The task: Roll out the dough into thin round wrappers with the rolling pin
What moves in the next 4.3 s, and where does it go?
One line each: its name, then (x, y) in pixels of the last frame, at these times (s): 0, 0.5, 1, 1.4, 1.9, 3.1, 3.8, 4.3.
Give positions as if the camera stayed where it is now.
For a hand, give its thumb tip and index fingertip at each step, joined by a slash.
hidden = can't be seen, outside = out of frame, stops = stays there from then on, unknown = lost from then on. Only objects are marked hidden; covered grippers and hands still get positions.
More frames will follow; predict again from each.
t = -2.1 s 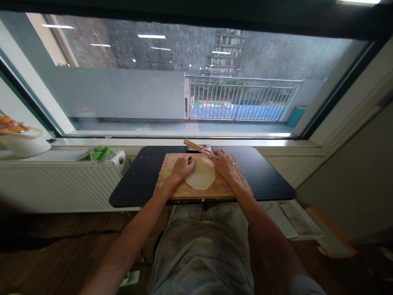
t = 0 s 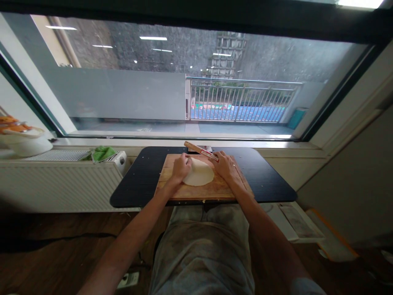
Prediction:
flat round dough wrapper: (198, 172) (202, 175) (204, 180) stops
wooden rolling pin with red label: (204, 152) (203, 153) (203, 153) (203, 154) (197, 158) (202, 164) (202, 167) (201, 168)
left hand: (190, 159)/(190, 157) (194, 160)/(192, 164) (191, 165)/(190, 169) (193, 165)/(193, 164) (187, 157)/(187, 157) (188, 155)/(187, 152) (188, 162)/(189, 161) (186, 159)/(186, 158)
right hand: (210, 157)/(212, 155) (209, 158)/(211, 155) (209, 158)/(211, 156) (209, 158)/(210, 156) (205, 160)/(206, 160) (211, 155)/(211, 149) (214, 167)/(209, 161) (215, 164)/(212, 158)

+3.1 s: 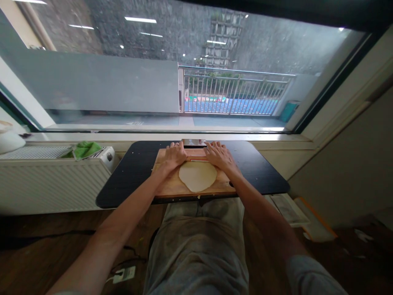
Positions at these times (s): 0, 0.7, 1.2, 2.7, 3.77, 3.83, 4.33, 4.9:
left hand: (182, 150)/(181, 146) (182, 156)/(183, 156) (180, 153)/(180, 153) (177, 150)/(177, 152) (184, 156)/(183, 155) (186, 158)/(184, 157) stops
right hand: (206, 149)/(205, 142) (209, 161)/(204, 155) (210, 158)/(207, 152) (212, 151)/(212, 155) (209, 154)/(207, 156) (208, 152)/(207, 152) (198, 147)/(196, 142) (207, 153)/(205, 148)

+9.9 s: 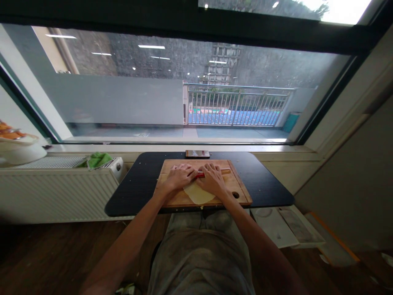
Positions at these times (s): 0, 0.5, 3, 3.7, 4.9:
left hand: (197, 172)/(195, 174) (197, 172)/(194, 174) (193, 177)/(193, 168) (194, 171)/(196, 164) (192, 172)/(192, 167)
right hand: (196, 177)/(199, 172) (198, 177)/(199, 174) (214, 174)/(211, 164) (212, 164)/(209, 159) unknown

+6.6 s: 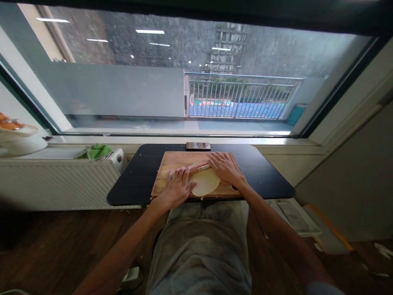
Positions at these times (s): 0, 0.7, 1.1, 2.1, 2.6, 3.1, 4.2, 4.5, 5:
wooden rolling pin with red label: (198, 169) (195, 161) (196, 167) (197, 162) (197, 163) (198, 147) (195, 153) stops
left hand: (193, 181)/(190, 167) (188, 166)/(183, 159) (188, 176)/(185, 166) (191, 164)/(186, 158) (186, 166)/(184, 154) (189, 164)/(193, 165) (194, 165)/(195, 163) stops
right hand: (209, 161)/(206, 154) (203, 155)/(200, 148) (208, 164)/(205, 156) (206, 159)/(201, 153) (207, 164)/(206, 160) (205, 155)/(206, 146) (196, 157)/(200, 158) (196, 159)/(200, 157) (196, 159)/(197, 155)

